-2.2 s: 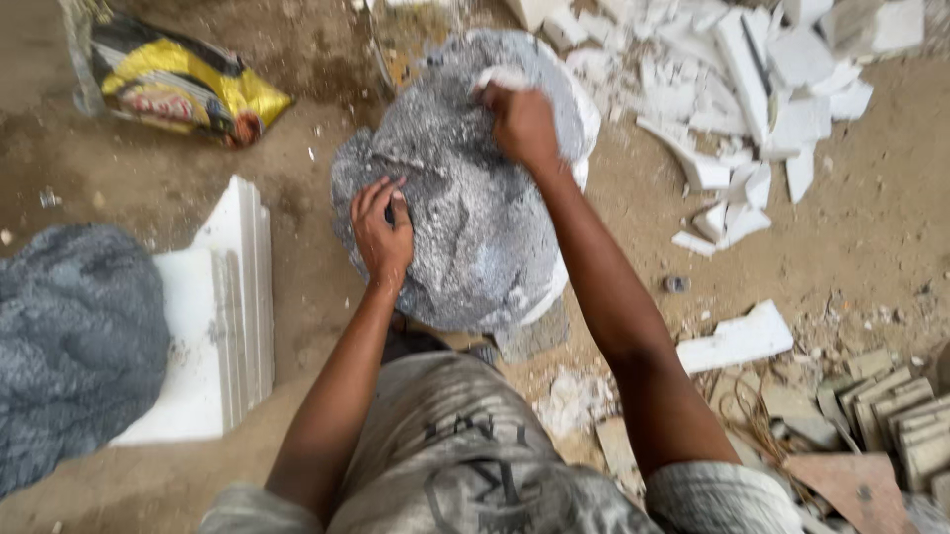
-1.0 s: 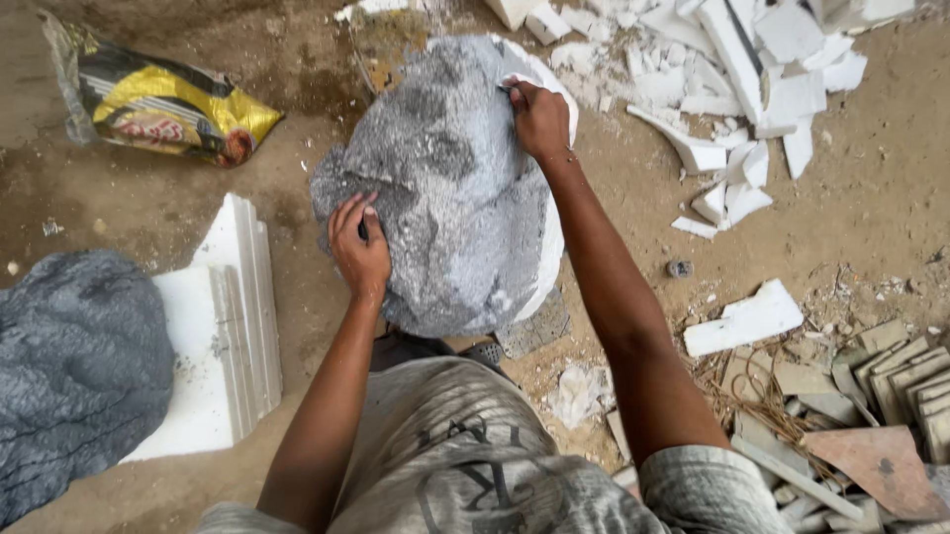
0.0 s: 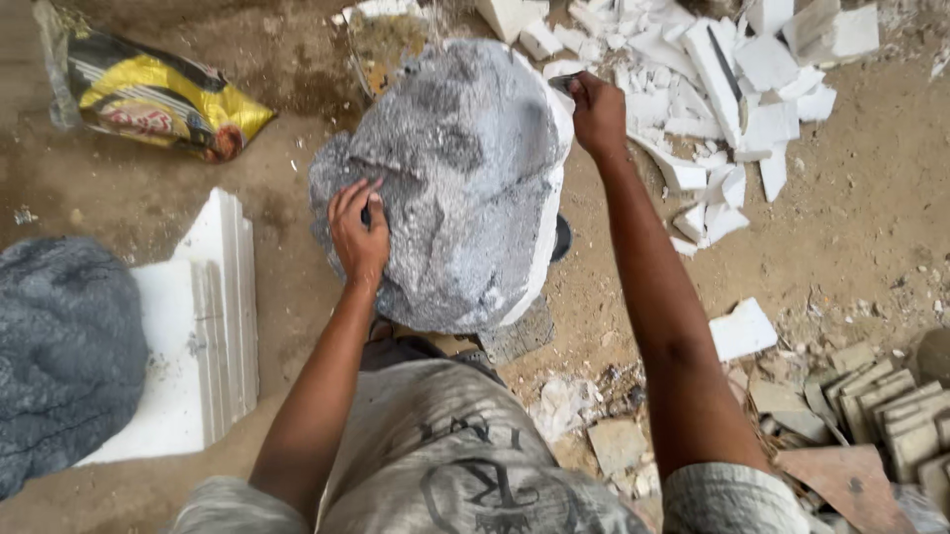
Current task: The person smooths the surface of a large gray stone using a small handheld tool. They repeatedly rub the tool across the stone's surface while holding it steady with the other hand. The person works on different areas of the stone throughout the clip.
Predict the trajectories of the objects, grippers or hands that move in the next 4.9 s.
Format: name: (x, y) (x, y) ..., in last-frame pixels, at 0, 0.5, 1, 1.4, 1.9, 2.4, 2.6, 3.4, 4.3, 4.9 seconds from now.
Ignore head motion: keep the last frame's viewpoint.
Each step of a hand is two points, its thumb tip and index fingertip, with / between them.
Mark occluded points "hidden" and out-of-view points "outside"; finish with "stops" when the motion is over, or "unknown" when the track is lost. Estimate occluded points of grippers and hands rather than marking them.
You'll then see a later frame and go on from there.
small round sanding disc: (564, 85) (523, 141) (493, 159) (503, 135) (519, 112) (531, 104) (504, 128) (543, 129) (515, 123) (516, 136)
right hand: (563, 83)/(552, 92) (543, 135)/(532, 138) (515, 163)/(511, 162) (507, 149)/(503, 141) (522, 118)/(520, 116) (544, 101)/(534, 101) (509, 139)/(506, 141) (556, 132)/(543, 138) (520, 132)/(516, 125) (524, 135)/(521, 134)

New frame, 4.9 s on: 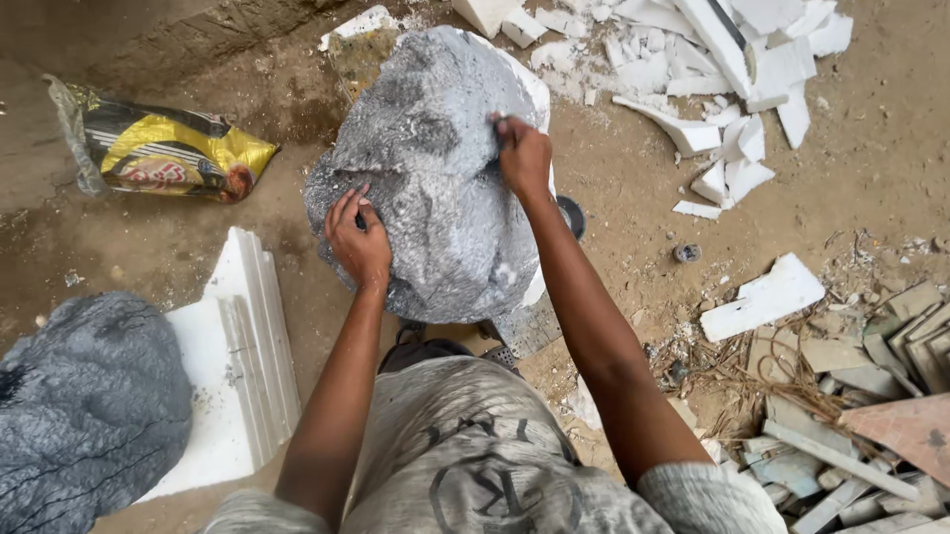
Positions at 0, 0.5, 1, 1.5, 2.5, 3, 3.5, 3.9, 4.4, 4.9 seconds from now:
small round sanding disc: (499, 123) (534, 164) (550, 177) (598, 292) (581, 316) (579, 335) (596, 236) (571, 183) (540, 84) (484, 92)
left hand: (363, 204)/(367, 191) (349, 196)/(354, 182) (347, 193)/(350, 180) (308, 197)/(314, 180) (248, 199)/(267, 181) (276, 200)/(288, 186) (327, 187)/(331, 171) (337, 180)/(340, 166) (344, 183)/(348, 168) (347, 189)/(350, 175)
right hand: (506, 120)/(504, 120) (571, 146)/(549, 136) (588, 159)/(572, 153) (617, 290)/(606, 286) (573, 326)/(574, 310) (599, 339)/(591, 334) (618, 244)/(625, 227) (586, 194)/(583, 179) (540, 98)/(547, 95) (482, 91)/(487, 97)

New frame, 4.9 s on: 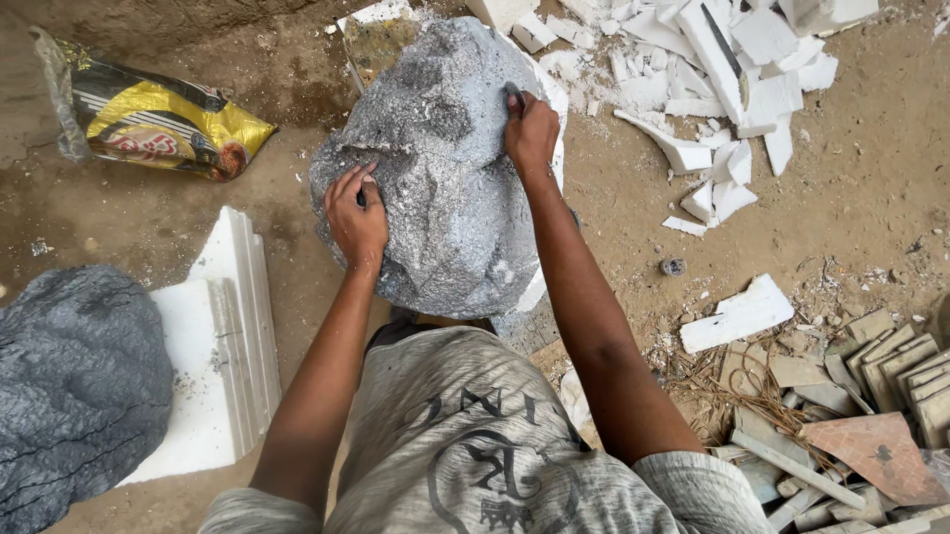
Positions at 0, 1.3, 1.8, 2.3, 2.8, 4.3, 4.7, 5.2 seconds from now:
small round sanding disc: (512, 95) (487, 127) (500, 117) (491, 103) (488, 69) (520, 56) (491, 90) (489, 77)
left hand: (366, 181)/(369, 166) (351, 209)/(355, 197) (354, 220)/(358, 207) (355, 216)/(357, 205) (357, 199)/(355, 189) (365, 200)/(368, 187) stops
right hand: (510, 94)/(514, 100) (502, 128)/(491, 119) (511, 108)/(498, 111) (498, 101)/(491, 98) (484, 72)/(485, 60) (516, 43)/(524, 47) (485, 88)/(478, 77) (488, 78)/(489, 63)

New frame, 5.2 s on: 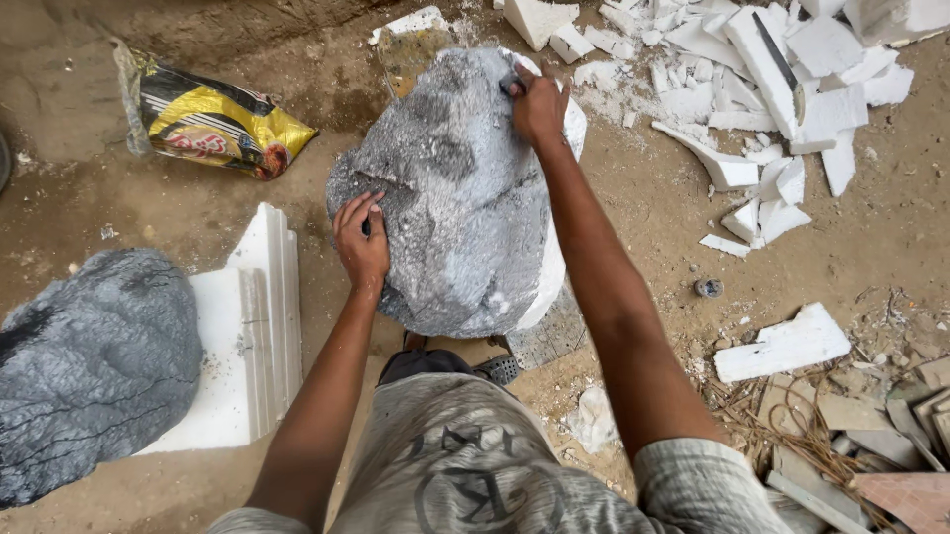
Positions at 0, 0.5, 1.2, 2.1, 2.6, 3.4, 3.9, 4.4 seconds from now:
small round sanding disc: (512, 83) (534, 94) (539, 132) (544, 139) (581, 129) (590, 200) (600, 313) (609, 415)
left hand: (377, 205)/(381, 192) (384, 202)/(390, 189) (385, 198)/(389, 185) (386, 198)/(389, 187) (382, 197)/(387, 185) (365, 195)/(369, 182) (351, 199)/(357, 187) (359, 202)/(363, 191)
right hand: (510, 84)/(513, 69) (540, 91)/(540, 77) (547, 121)/(550, 90) (543, 134)/(544, 119) (574, 138)/(563, 135) (586, 207)/(586, 200) (598, 473)/(598, 486) (613, 400)/(614, 400)

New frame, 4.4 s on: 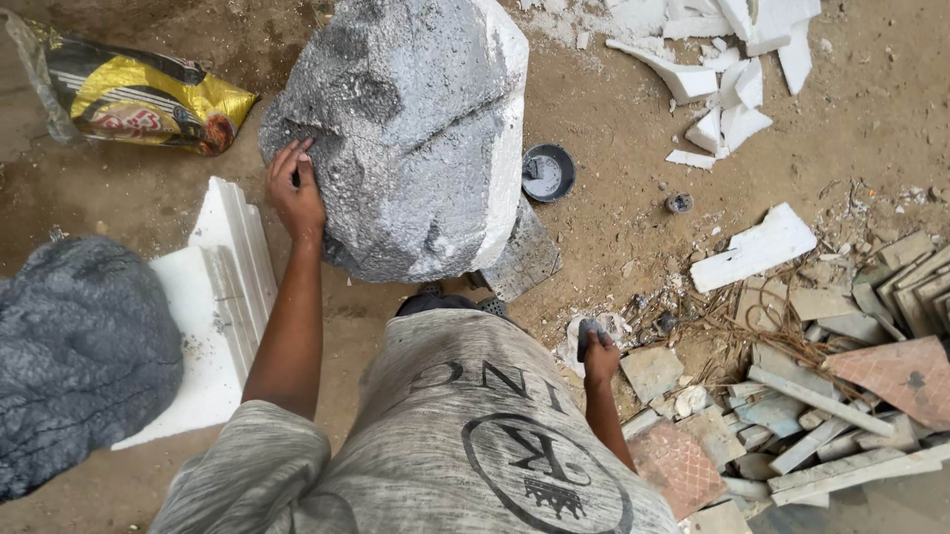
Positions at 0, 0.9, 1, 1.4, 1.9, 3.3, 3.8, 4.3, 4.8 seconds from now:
small round sanding disc: (589, 337) (605, 322) (605, 320) (582, 230) (519, 167) (513, 140) (511, 144) (512, 147) (509, 152)
left hand: (304, 154)/(307, 142) (322, 159)/(324, 147) (321, 165)/(322, 152) (343, 177)/(345, 166) (367, 188)/(362, 175) (365, 172)/(366, 160) stops
right hand: (592, 322)/(593, 322) (604, 307)/(609, 314) (601, 308)/(610, 316) (584, 221)/(583, 217) (517, 156)/(512, 161) (515, 138)/(509, 134) (513, 142)/(509, 139) (513, 146)/(509, 141) (510, 151)/(507, 143)

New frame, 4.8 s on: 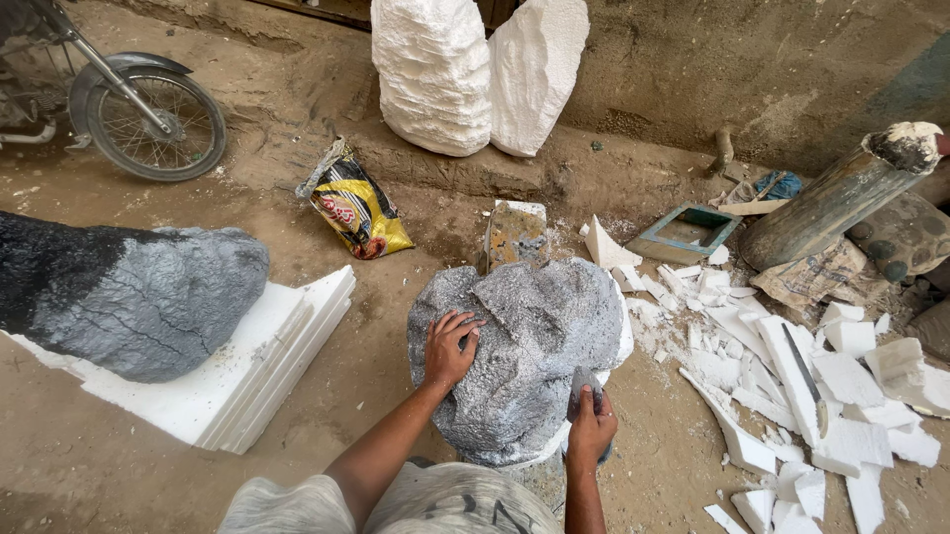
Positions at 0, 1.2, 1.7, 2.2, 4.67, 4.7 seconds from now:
small round sanding disc: (585, 390) (586, 391) (587, 393) (590, 394) (806, 391) (777, 365)
right hand: (587, 389)/(586, 383) (587, 389)/(585, 384) (587, 391)/(585, 387) (590, 388)/(592, 382) (816, 345)/(888, 339) (768, 339)/(829, 330)

